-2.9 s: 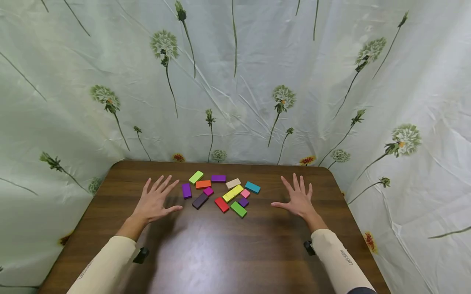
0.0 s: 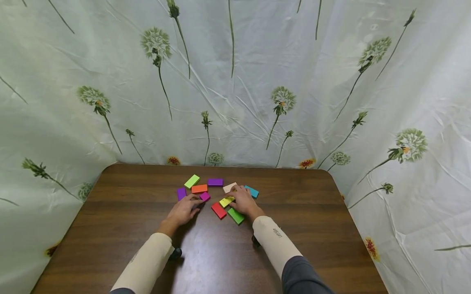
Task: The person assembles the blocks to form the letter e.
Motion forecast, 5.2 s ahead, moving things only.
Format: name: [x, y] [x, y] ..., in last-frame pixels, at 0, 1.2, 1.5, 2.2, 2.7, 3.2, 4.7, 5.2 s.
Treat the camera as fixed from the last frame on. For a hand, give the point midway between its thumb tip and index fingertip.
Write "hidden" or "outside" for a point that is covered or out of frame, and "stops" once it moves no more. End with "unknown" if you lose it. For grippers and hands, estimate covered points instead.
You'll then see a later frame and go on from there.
long yellow block: [229, 199] [229, 199] [228, 199] [228, 199] [225, 202] [229, 211] [227, 241] [227, 241]
right hand: [224, 202] [225, 201] [225, 201] [224, 200] [221, 204] [224, 214] [221, 245] [221, 245]

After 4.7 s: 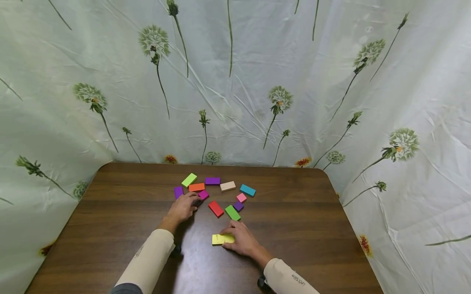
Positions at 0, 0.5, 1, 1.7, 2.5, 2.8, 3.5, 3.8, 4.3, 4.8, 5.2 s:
dark purple-black block: [197, 203] [197, 203] [197, 203] [196, 207] [199, 227] [200, 233] [204, 238] stops
left hand: [195, 205] [196, 205] [195, 205] [196, 210] [198, 229] [199, 235] [202, 240] stops

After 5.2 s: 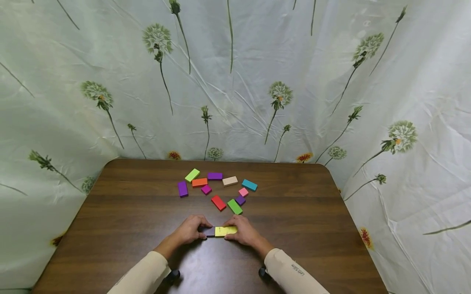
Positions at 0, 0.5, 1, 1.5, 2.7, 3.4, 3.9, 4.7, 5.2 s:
green block: [235, 207] [235, 207] [235, 207] [235, 207] [234, 208] [235, 209] [238, 213] [241, 220] [241, 219]
right hand: [220, 235] [221, 234] [220, 234] [228, 221] [231, 210] [232, 212] [234, 216] [238, 222] [237, 221]

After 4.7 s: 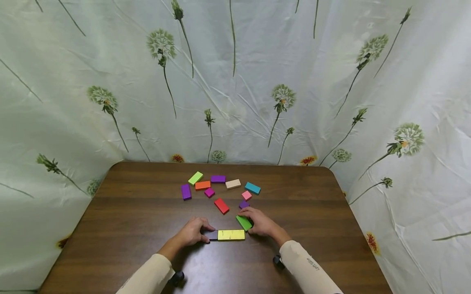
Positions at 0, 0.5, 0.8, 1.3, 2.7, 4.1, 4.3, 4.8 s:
right hand: [241, 225] [240, 225] [240, 224] [240, 224] [217, 206] [216, 208] [219, 208] [222, 210]

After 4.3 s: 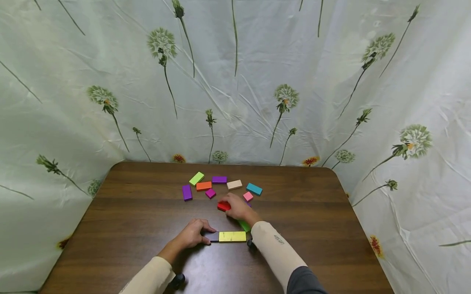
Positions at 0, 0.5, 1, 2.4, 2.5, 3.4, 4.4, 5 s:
right hand: [220, 209] [224, 211] [225, 212] [228, 214] [228, 214] [229, 211] [251, 191] [252, 190]

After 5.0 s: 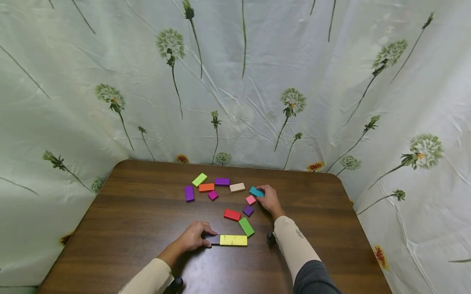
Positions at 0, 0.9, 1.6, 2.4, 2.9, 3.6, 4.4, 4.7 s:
teal block: [257, 193] [246, 192] [218, 206] [214, 213] stops
right hand: [255, 194] [243, 193] [215, 207] [212, 214] [214, 214] [214, 214] [217, 213] [224, 218]

